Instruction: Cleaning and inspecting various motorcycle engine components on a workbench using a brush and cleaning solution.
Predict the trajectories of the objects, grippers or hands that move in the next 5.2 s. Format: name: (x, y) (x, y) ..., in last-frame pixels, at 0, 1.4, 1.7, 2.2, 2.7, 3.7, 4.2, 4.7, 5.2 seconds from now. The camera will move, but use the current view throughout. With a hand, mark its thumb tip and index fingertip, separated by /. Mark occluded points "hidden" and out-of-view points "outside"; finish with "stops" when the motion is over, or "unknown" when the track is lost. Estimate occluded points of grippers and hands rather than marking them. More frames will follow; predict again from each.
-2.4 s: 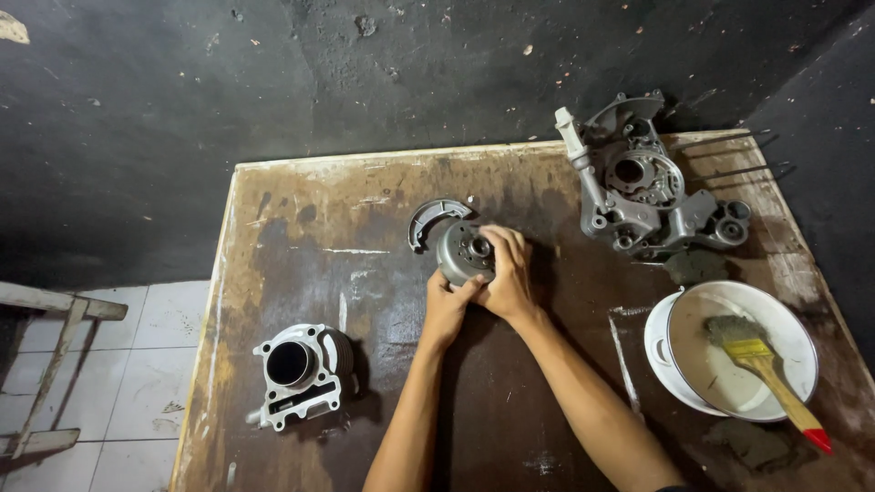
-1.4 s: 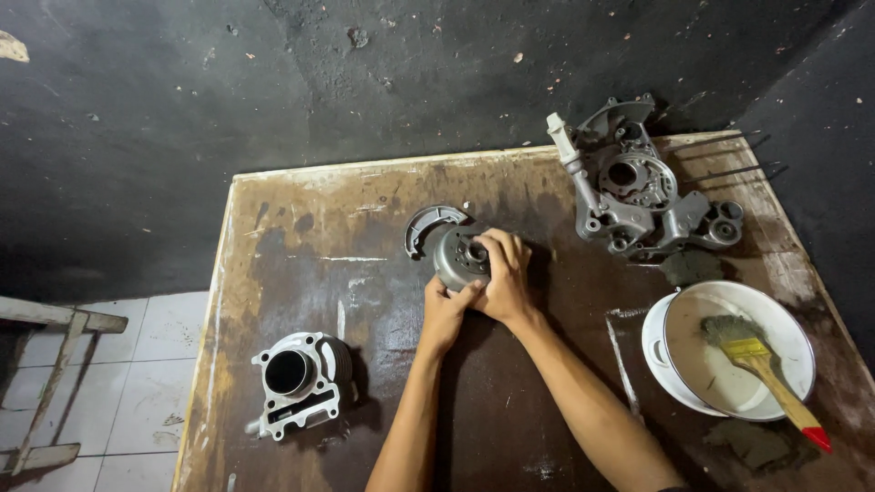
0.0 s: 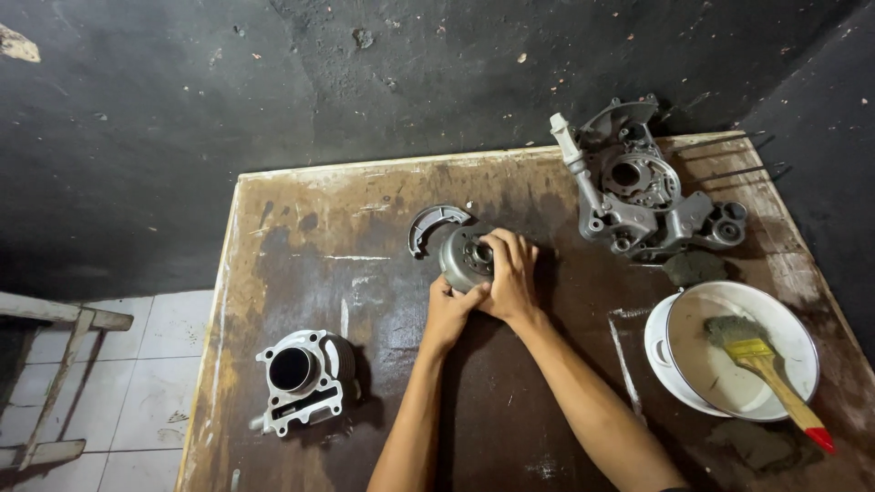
folded dark gray sandpaper: hidden hidden hidden hidden hidden (484, 235) (494, 225) (480, 256) (486, 241)
left hand: (486, 286)/(480, 273) (481, 284)/(479, 272) (480, 282)/(477, 269) (481, 284)/(477, 272) (478, 279)/(473, 268) (463, 272)/(465, 270) (454, 267)/(463, 264) (434, 262)/(458, 256) (439, 264)/(457, 257)

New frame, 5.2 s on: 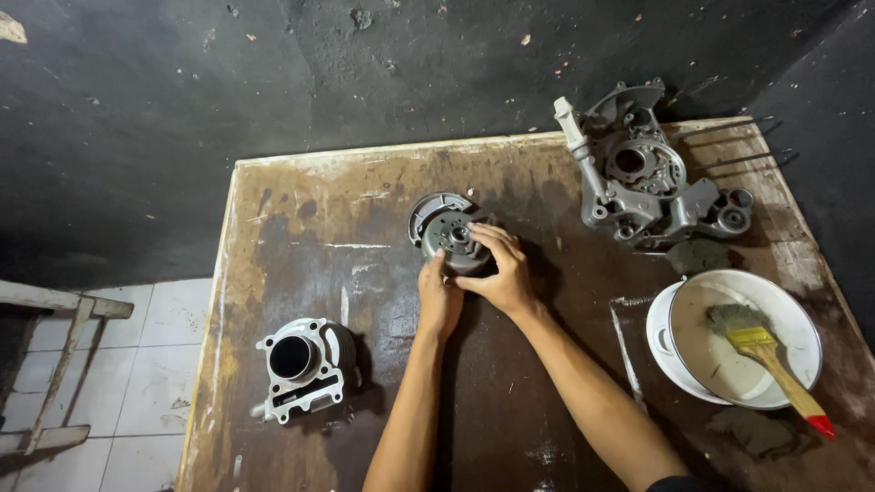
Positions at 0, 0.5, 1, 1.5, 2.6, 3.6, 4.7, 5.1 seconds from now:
folded dark gray sandpaper: (485, 227) (487, 246) (472, 257) (567, 242) (675, 330) (784, 301) (793, 281) (606, 255)
left hand: (438, 251)/(456, 243) (437, 250)/(452, 240) (438, 252)/(450, 243) (448, 258)/(451, 252) (460, 261)/(469, 244) (454, 259)/(466, 249) (461, 263)/(467, 244) (441, 254)/(462, 239)
right hand: (458, 278)/(472, 235) (477, 246)/(477, 229) (463, 267)/(466, 242) (547, 234)/(558, 228) (703, 350)/(688, 343) (802, 294)/(786, 268) (780, 286)/(776, 287) (592, 254)/(590, 245)

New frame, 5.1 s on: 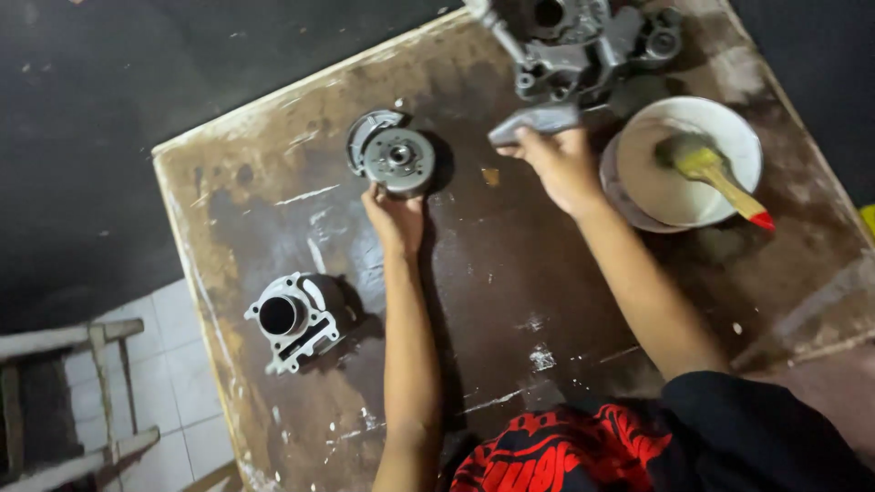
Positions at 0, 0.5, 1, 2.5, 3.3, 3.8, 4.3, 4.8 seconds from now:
round metal flywheel rotor: (399, 160) (389, 165) (381, 157) (378, 148) stops
folded dark gray sandpaper: (535, 124) (403, 171) (401, 173) (402, 143) (407, 147) (405, 147) stops
left hand: (373, 180)/(391, 156) (360, 181)/(375, 157) (350, 174)/(370, 152) (347, 166)/(369, 142) stops
right hand: (520, 128)/(516, 118) (400, 187)/(391, 158) (387, 195)/(395, 157) (398, 154)/(391, 129) (402, 155)/(398, 134) (398, 154)/(394, 130) (395, 158)/(391, 134) (386, 163)/(387, 128)

